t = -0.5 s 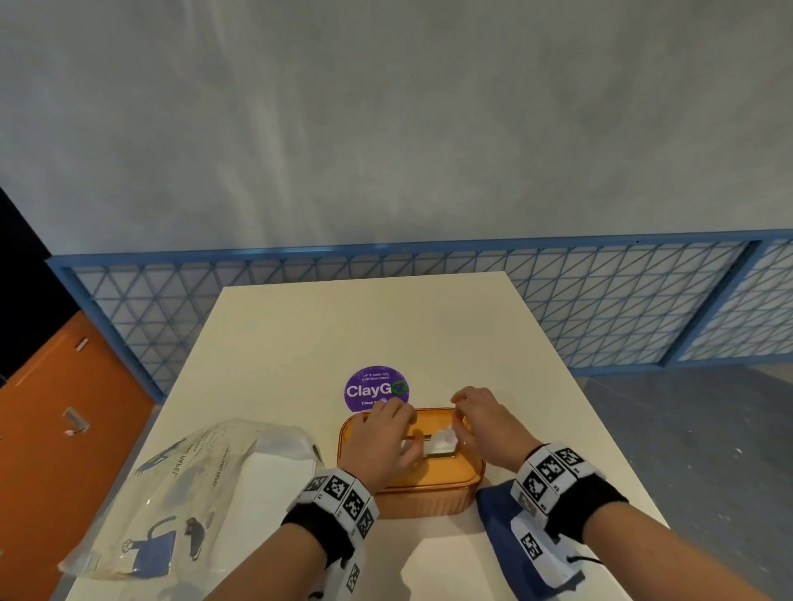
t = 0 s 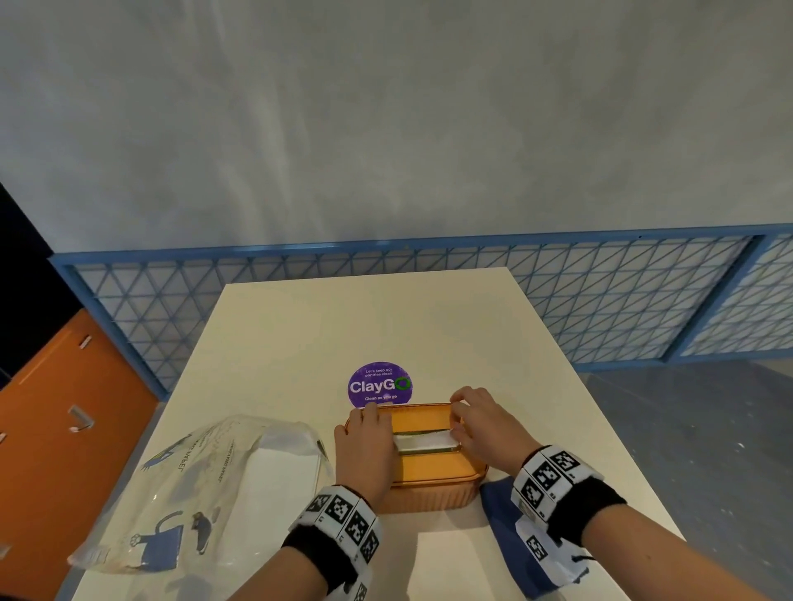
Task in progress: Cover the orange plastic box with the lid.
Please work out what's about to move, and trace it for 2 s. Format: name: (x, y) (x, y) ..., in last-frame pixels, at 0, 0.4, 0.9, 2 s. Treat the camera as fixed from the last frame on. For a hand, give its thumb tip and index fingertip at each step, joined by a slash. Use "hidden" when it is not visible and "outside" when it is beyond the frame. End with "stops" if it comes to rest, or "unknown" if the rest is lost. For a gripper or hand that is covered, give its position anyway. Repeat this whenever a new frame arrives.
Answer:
white tissue sheet: (425, 440) (424, 435) (419, 427) (415, 415)
left hand: (390, 429)/(390, 409) (381, 425)/(375, 410) (381, 428)/(368, 421) (359, 400)/(363, 410)
right hand: (449, 418)/(447, 414) (457, 426)/(457, 416) (458, 422)/(458, 421) (461, 397)/(472, 419)

